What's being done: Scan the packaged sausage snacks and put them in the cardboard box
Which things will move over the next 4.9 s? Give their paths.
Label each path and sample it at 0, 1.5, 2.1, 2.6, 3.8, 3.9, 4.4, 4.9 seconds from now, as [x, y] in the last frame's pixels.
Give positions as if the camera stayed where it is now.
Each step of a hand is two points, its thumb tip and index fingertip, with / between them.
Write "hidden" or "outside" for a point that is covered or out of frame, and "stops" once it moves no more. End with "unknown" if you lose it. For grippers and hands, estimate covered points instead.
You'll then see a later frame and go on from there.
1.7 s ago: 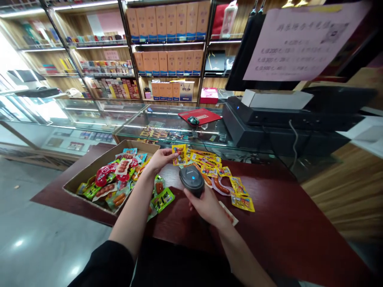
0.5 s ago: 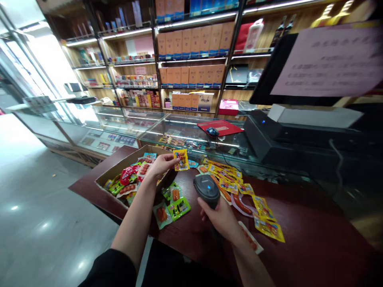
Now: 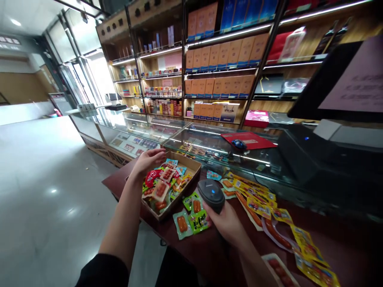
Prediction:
gray handheld barcode scanner: [211, 194] outside [257, 216] [223, 208] [211, 201] [205, 199] [214, 202] [274, 233]
yellow sausage snack packet: [279, 271] [293, 285] [221, 186] [212, 180] [173, 160] [164, 162] hidden hidden
left hand: [165, 153]/[165, 151] [286, 274]/[300, 286] [226, 187]/[224, 186] [216, 181]/[214, 178] [176, 162]/[176, 159] [165, 158]/[165, 155] [186, 170]/[185, 167] [244, 203]/[241, 199]
right hand: [203, 203]/[206, 204] outside [247, 224]/[248, 222] [215, 217]/[218, 217] [204, 209]/[208, 211] [198, 207]/[201, 207] [206, 209]/[210, 210] [262, 238]/[264, 238]

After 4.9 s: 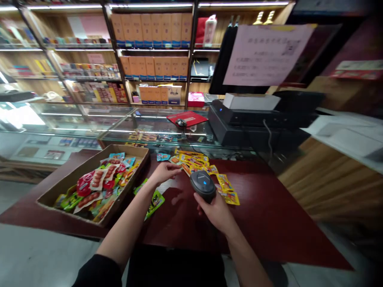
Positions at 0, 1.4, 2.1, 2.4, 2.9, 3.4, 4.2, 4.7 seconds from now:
gray handheld barcode scanner: [203, 185] [235, 199] [183, 203] [184, 206] [184, 206] [178, 196] [222, 202] [226, 205]
yellow sausage snack packet: [224, 183] [211, 186] [172, 172] [173, 172] [168, 171] [114, 155] hidden hidden
yellow sausage snack packet: [230, 198] [230, 198] [230, 198] [230, 198] [230, 198] [230, 198] [230, 198] [209, 192]
left hand: [183, 171]/[183, 169] [205, 200]/[210, 196] [174, 181]/[167, 175] [174, 180]/[168, 175] [169, 178]/[163, 174] [108, 160]/[103, 160] [206, 190]/[204, 186] [206, 192]/[206, 186]
right hand: [195, 193]/[198, 192] [226, 207]/[226, 208] [175, 214]/[179, 212] [176, 217]/[179, 213] [175, 217]/[180, 215] [168, 206]/[174, 204] [212, 209]/[214, 210] [216, 213]/[218, 215]

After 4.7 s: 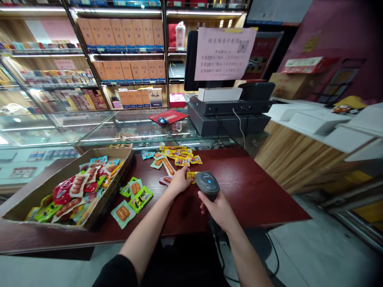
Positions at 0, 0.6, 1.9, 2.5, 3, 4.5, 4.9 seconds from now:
gray handheld barcode scanner: [207, 184] [170, 189] [165, 191] [145, 189] [180, 183] [188, 191] [179, 196]
yellow sausage snack packet: [192, 176] [152, 167] [147, 164] [95, 187] stops
blue sausage snack packet: [148, 155] [148, 155] [148, 155] [148, 155] hidden [159, 171] [157, 171]
left hand: [191, 179]/[191, 174] [152, 164]/[153, 161] [143, 162]/[144, 158] [73, 157]/[73, 152] [153, 150]/[152, 147] [160, 172]/[158, 169] [158, 170]/[153, 170]
right hand: [199, 192]/[202, 195] [163, 200]/[166, 198] [157, 203]/[161, 198] [135, 201]/[142, 197] [171, 191]/[175, 190] [181, 200]/[184, 198] [171, 207]/[173, 199]

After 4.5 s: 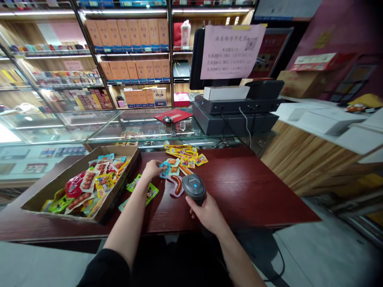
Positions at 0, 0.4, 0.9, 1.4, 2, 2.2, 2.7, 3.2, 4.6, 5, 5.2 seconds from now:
gray handheld barcode scanner: [194, 188] [185, 193] [177, 193] [178, 192] [180, 191] [179, 188] [170, 179] [182, 177] [198, 183] [188, 181] [179, 182]
blue sausage snack packet: [165, 169] [162, 169] [162, 168] [164, 167] [163, 167] [151, 163] [84, 151] hidden hidden hidden hidden
red curved-sausage packet: [175, 186] [175, 186] [175, 186] [175, 186] [175, 186] [175, 186] [175, 186] [175, 186] [167, 171] [165, 161] [166, 160]
left hand: [165, 170]/[163, 166] [164, 168]/[159, 167] [163, 168]/[160, 167] [165, 167]/[162, 166] [164, 166]/[160, 165] [152, 162]/[149, 163] [85, 154]/[84, 155] [135, 157]/[134, 156] [167, 178]/[166, 173] [162, 165]/[164, 160] [162, 162]/[164, 157]
right hand: [187, 196]/[190, 195] [178, 203]/[179, 196] [170, 205]/[174, 202] [171, 203]/[176, 201] [173, 202]/[175, 197] [171, 199]/[174, 196] [162, 187]/[168, 186] [173, 185]/[178, 185] [191, 191]/[195, 193] [181, 190]/[185, 190] [174, 193]/[177, 191]

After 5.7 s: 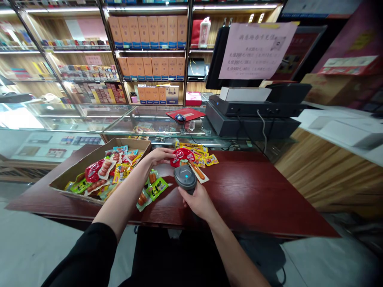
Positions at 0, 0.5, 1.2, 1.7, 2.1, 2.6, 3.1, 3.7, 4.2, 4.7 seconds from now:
gray handheld barcode scanner: [185, 178] [188, 178] [173, 179] [173, 178] [205, 177] [218, 182] [213, 182] hidden hidden [188, 170]
red curved-sausage packet: [183, 157] [184, 157] [125, 146] [115, 175] stops
green sausage snack packet: [183, 167] [183, 167] [183, 167] [183, 167] [183, 167] [186, 166] [184, 166] [180, 154] stops
left hand: [177, 157]/[177, 153] [179, 157]/[178, 154] [118, 146]/[117, 143] [136, 151]/[135, 151] [184, 160]/[181, 160] [193, 171]/[188, 164] [183, 171]/[186, 166] [179, 156]/[178, 154] stops
right hand: [180, 188]/[181, 181] [182, 187]/[184, 181] [165, 189]/[170, 189] [166, 187]/[170, 187] [197, 185]/[200, 187] [210, 188]/[212, 191] [205, 189]/[208, 191] unknown

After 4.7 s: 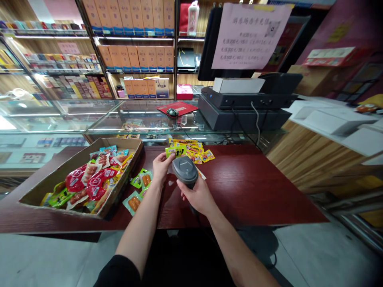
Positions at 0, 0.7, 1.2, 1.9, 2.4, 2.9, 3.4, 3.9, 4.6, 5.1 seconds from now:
gray handheld barcode scanner: [185, 171] [190, 170] [185, 169] [215, 167] [207, 169] [203, 169] [192, 163] [191, 161] [193, 163] [200, 164]
green sausage snack packet: [176, 151] [141, 138] [104, 162] stops
green sausage snack packet: [176, 154] [176, 154] [176, 154] [180, 155] [179, 156] [174, 153] [184, 147] [185, 146] [185, 146] [157, 137]
left hand: [175, 155]/[173, 152] [138, 143]/[134, 142] [76, 147]/[72, 147] [181, 160]/[180, 152] [178, 159]/[177, 156] [174, 153]/[174, 155] [185, 151]/[180, 149] [186, 150]/[182, 148] [185, 150]/[183, 147] [157, 140]/[152, 139]
right hand: [178, 181]/[181, 171] [180, 179]/[185, 182] [175, 178]/[181, 183] [204, 174]/[207, 180] [199, 176]/[202, 181] [195, 178]/[198, 180] [184, 171]/[187, 173] [183, 169]/[187, 172] [185, 170]/[188, 172] [189, 172]/[193, 177]

